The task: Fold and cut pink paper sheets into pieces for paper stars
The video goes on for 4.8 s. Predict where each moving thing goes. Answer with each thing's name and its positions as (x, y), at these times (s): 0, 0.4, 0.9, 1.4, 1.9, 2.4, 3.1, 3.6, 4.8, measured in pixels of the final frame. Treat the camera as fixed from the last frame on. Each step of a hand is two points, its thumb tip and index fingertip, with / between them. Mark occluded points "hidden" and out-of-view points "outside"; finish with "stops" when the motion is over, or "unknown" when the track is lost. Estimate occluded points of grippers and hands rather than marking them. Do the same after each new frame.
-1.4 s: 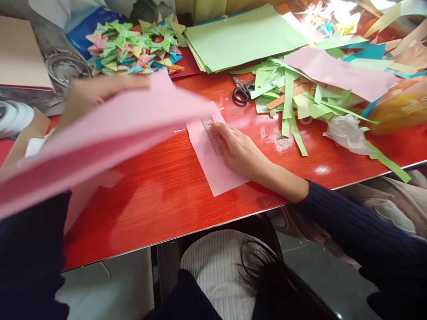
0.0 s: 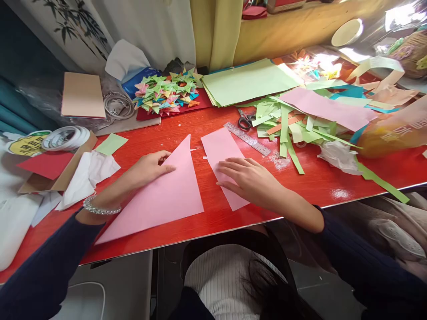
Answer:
large pink paper sheet with diagonal fold: (167, 197) (177, 201) (167, 203) stops
rectangular pink paper strip: (225, 162) (229, 166) (231, 196) (238, 123) (200, 108) (201, 113) (202, 115) (200, 114) (213, 138)
small red paper square: hidden hidden hidden hidden hidden hidden hidden outside (206, 115)
left hand: (179, 166)/(175, 159) (183, 169)/(178, 162) (190, 170)/(190, 153) (220, 120)/(216, 129) (195, 115)/(196, 119) (193, 117)/(195, 124) (193, 116)/(195, 126) (194, 117)/(194, 122) (205, 113)/(202, 110)
right hand: (219, 180)/(216, 166) (217, 177)/(213, 162) (253, 225)/(227, 217) (254, 60)/(260, 80) (263, 7)/outside (252, 5)/(254, 14) (255, 1)/(256, 8) outside (209, 103)/(215, 110)

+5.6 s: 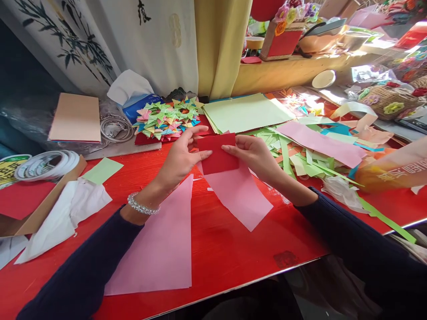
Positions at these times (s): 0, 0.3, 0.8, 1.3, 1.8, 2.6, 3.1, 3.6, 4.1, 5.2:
large pink paper sheet with diagonal fold: (162, 249) (162, 249) (162, 249) (162, 249) (162, 249) (162, 249) (162, 249) (162, 249) (162, 249) (180, 198)
rectangular pink paper strip: (235, 187) (237, 185) (220, 179) (220, 178) (220, 178) (223, 181) (218, 167) (191, 135) (197, 151) (213, 166)
small red paper square: (218, 154) (222, 145) (223, 144) (223, 144) (223, 145) (222, 148) (222, 136) (206, 162) (212, 139) (225, 170)
left hand: (214, 153)/(210, 129) (217, 153)/(209, 130) (217, 147)/(213, 137) (216, 148)/(213, 137) (215, 146)/(212, 138) (216, 151)/(213, 145) (210, 144)/(210, 147) (179, 127)/(179, 129) (205, 140)/(205, 135) (170, 132)/(170, 138)
right hand: (221, 146)/(235, 157) (227, 138)/(234, 150) (232, 137)/(227, 137) (234, 135)/(226, 137) (233, 136)/(225, 139) (231, 137)/(226, 143) (230, 139)/(227, 142) (215, 161)/(218, 166) (220, 149)/(219, 152) (233, 160)/(238, 170)

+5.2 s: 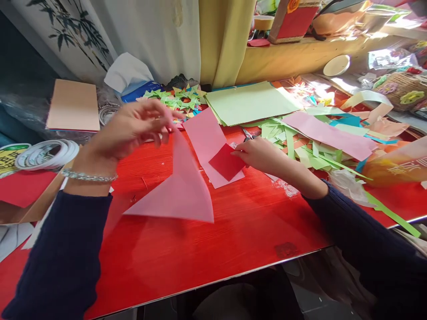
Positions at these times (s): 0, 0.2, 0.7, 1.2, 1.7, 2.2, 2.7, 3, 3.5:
large pink paper sheet with diagonal fold: (181, 188) (193, 155) (136, 170) (186, 190) (206, 188) (206, 215) stops
rectangular pink paper strip: (209, 142) (209, 142) (209, 142) (209, 142) (209, 142) (209, 142) (213, 149) (217, 126) (284, 98)
small red paper square: (227, 162) (233, 154) (233, 131) (225, 134) (223, 148) (218, 161) (211, 175) stops
left hand: (171, 120)/(171, 126) (102, 72)/(111, 105) outside/(75, 107) (145, 99)/(153, 128) (183, 170)/(164, 176) (186, 156)/(172, 163) (203, 159)/(203, 148) (201, 143)/(209, 139) (240, 161)/(264, 141)
right hand: (236, 152)/(241, 162) (239, 146)/(243, 156) (247, 126)/(250, 141) (235, 130)/(237, 141) (231, 147)/(240, 154) (225, 161)/(237, 167) (218, 161)/(221, 155) (215, 164)/(209, 125) (273, 92)/(283, 114)

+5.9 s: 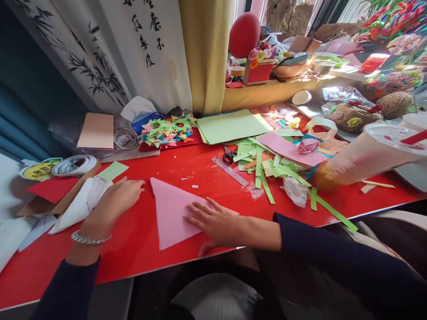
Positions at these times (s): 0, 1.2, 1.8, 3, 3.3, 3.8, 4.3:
large pink paper sheet with diagonal fold: (180, 213) (218, 222) (206, 226) (160, 231) (174, 281) (183, 232) (180, 230)
clear plastic ruler: (230, 172) (230, 172) (230, 172) (230, 172) (230, 172) (230, 172) (217, 200)
left hand: (143, 184)/(146, 183) (186, 216)/(191, 199) (183, 211)/(174, 179) (172, 255)/(195, 231) (173, 252)/(190, 244) (176, 210)/(181, 180) (178, 215)/(187, 205)
right hand: (196, 245)/(188, 213) (251, 204)/(248, 204) (234, 233)/(227, 213) (201, 251)/(197, 227) (223, 221)/(218, 220) (228, 161)/(224, 159) (219, 223)/(214, 210)

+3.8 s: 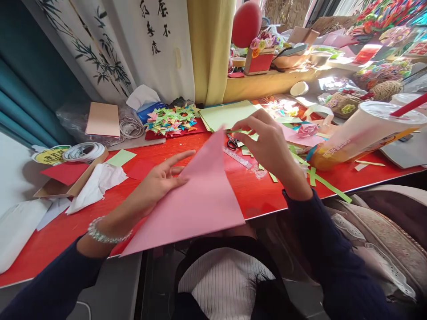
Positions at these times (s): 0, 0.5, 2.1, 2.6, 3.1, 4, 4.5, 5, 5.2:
large pink paper sheet with diagonal fold: (197, 203) (190, 208) (174, 138) (196, 176) (203, 173) (138, 180) (136, 166) (164, 264) (201, 238)
clear plastic ruler: (237, 158) (224, 178) (231, 194) (231, 194) (231, 194) (231, 194) (231, 194) (231, 194) hidden
black-handled scissors: (232, 141) (232, 141) (232, 140) (254, 171) (235, 172) (251, 163) (232, 208) (247, 185) (246, 170)
left hand: (192, 179)/(194, 157) (188, 193)/(196, 186) (170, 188)/(171, 187) (194, 194)/(197, 190) (201, 185)/(192, 164) (197, 171)/(196, 172) (195, 162)/(195, 169) (208, 183)/(208, 173) (218, 189)/(221, 175)
right hand: (238, 135)/(233, 134) (227, 198)/(222, 188) (235, 144)/(236, 143) (250, 179)/(245, 163) (234, 170)/(231, 169) (238, 170)/(238, 157) (221, 215)/(212, 202) (238, 181)/(229, 177) (228, 176)/(232, 166)

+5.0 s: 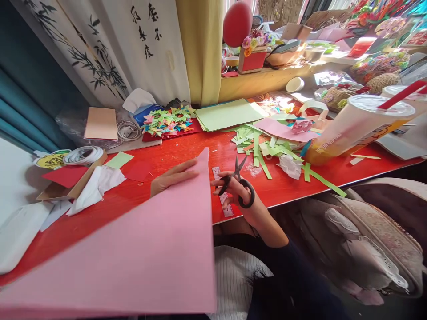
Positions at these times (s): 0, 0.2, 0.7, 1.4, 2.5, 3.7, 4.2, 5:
large pink paper sheet with diagonal fold: (153, 258) (191, 234) (207, 208) (210, 211) (210, 215) (215, 216) (218, 219) (218, 218)
black-handled scissors: (237, 182) (236, 168) (236, 172) (235, 194) (232, 195) (229, 191) stops
left hand: (197, 181)/(198, 171) (207, 186)/(210, 173) (210, 168)/(210, 172) (210, 168)/(210, 173) (209, 170)/(209, 178) (212, 177)/(209, 187) (215, 180)/(212, 188) (217, 184)/(214, 194)
right hand: (227, 178)/(220, 175) (217, 173)/(222, 164) (220, 177)/(219, 168) (221, 199)/(237, 207) (214, 203)/(232, 206) (213, 197)/(228, 205) (214, 195)/(228, 204) (212, 193)/(237, 200)

